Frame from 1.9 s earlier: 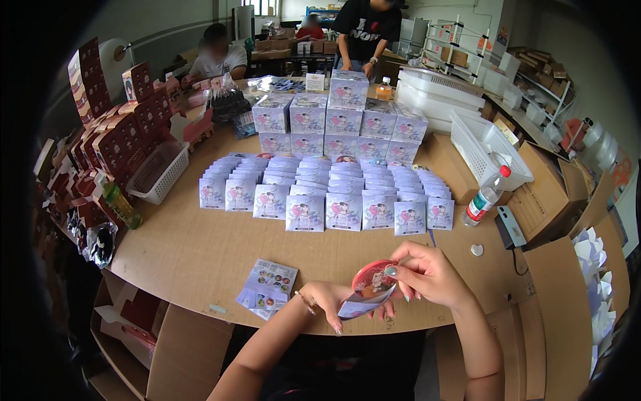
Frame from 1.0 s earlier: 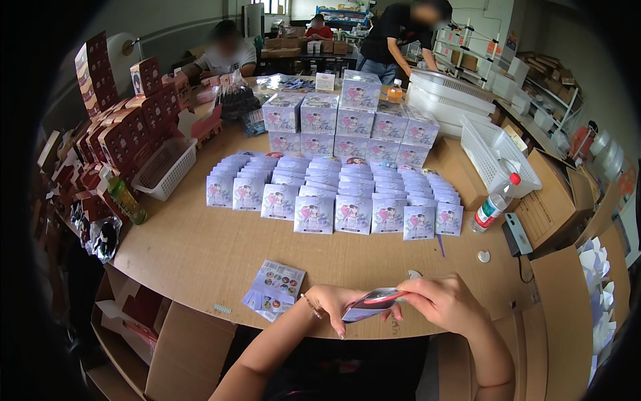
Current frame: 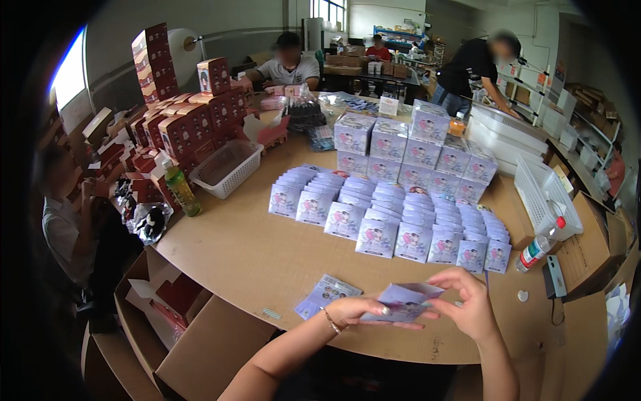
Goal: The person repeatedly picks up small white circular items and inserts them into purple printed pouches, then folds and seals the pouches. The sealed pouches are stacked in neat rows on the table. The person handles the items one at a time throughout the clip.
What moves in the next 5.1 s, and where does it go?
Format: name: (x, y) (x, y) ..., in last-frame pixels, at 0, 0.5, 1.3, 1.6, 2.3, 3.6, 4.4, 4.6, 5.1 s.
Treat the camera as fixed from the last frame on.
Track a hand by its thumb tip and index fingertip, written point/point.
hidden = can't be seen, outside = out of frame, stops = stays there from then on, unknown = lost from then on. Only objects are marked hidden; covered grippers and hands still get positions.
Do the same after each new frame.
purple printed pouch: (403, 303) (309, 220) (310, 218) (309, 230) (305, 236) stops
purple printed pouch: (337, 292) (337, 292) (337, 292) (336, 292) (424, 297) (433, 302) stops
small white round cutter: (460, 308) (460, 308) (460, 308) (460, 308) (460, 308) (441, 300) (445, 297) (442, 299) (437, 301)
left hand: (384, 309)/(428, 292) (301, 219)/(293, 207) (315, 236)/(298, 207) (316, 240)/(308, 213) (358, 263)/(349, 230) (420, 299)/(418, 293) stops
right hand: (426, 301)/(428, 281) (322, 215)/(324, 208) (336, 300)/(338, 270) (350, 301)/(352, 285) (432, 311)/(431, 310) (435, 304)/(439, 300) (440, 300)/(442, 297) (439, 302)/(442, 298) (432, 303)/(435, 300)

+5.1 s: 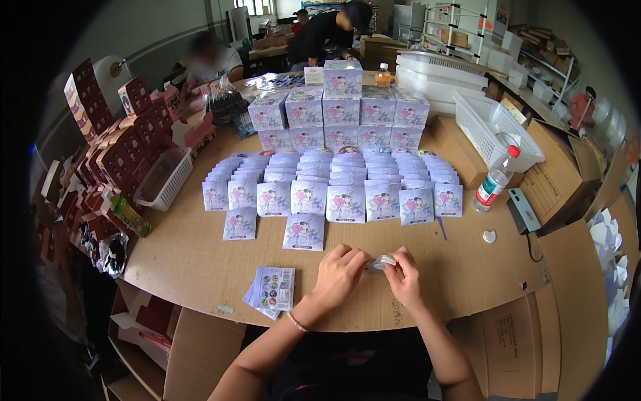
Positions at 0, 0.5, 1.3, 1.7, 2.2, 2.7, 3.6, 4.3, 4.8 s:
purple printed pouch: (373, 266) (371, 263) (368, 263) (357, 245) (372, 246) (371, 244) (374, 244) (370, 246) (374, 249)
yellow-green round badge: hidden hidden hidden hidden hidden (370, 242) (398, 229) (376, 240) (381, 245)
small white round cutter: (386, 262) (385, 261) (379, 266) (406, 274) (417, 265) stops
left hand: (365, 263)/(367, 260) (364, 264)/(366, 260) (362, 255)/(362, 255) (323, 219)/(328, 226) (350, 226)/(365, 230) (389, 261)/(356, 223) (388, 262)/(353, 219) (387, 258)/(346, 218) (390, 263)/(355, 222)
right hand: (383, 264)/(385, 260) (384, 262)/(386, 258) (377, 269)/(381, 266) (408, 273)/(412, 271) (412, 262)/(421, 250) (401, 272)/(395, 262) (419, 234)/(419, 228) (394, 247)/(388, 229) (391, 252)/(392, 242)

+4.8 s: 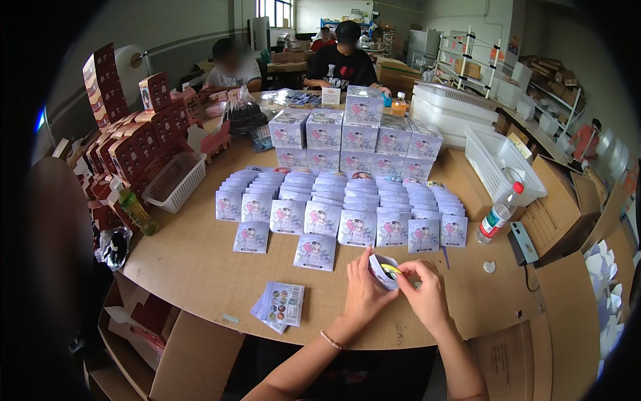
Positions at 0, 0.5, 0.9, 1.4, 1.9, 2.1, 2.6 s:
purple printed pouch: (383, 274) (383, 275) (382, 275) (381, 273) (381, 271) (390, 274) (451, 242)
left hand: (397, 287)/(368, 247) (395, 287)/(368, 248) (396, 290)/(374, 251) (397, 286)/(368, 247) (398, 287)/(363, 246) (403, 291)/(372, 248) (393, 304)/(388, 267)
right hand: (400, 277)/(402, 268) (407, 272)/(406, 265) (403, 277)/(408, 265) (412, 277)/(418, 269) (391, 284)/(391, 274) (399, 284)/(401, 279) (456, 247)/(461, 229)

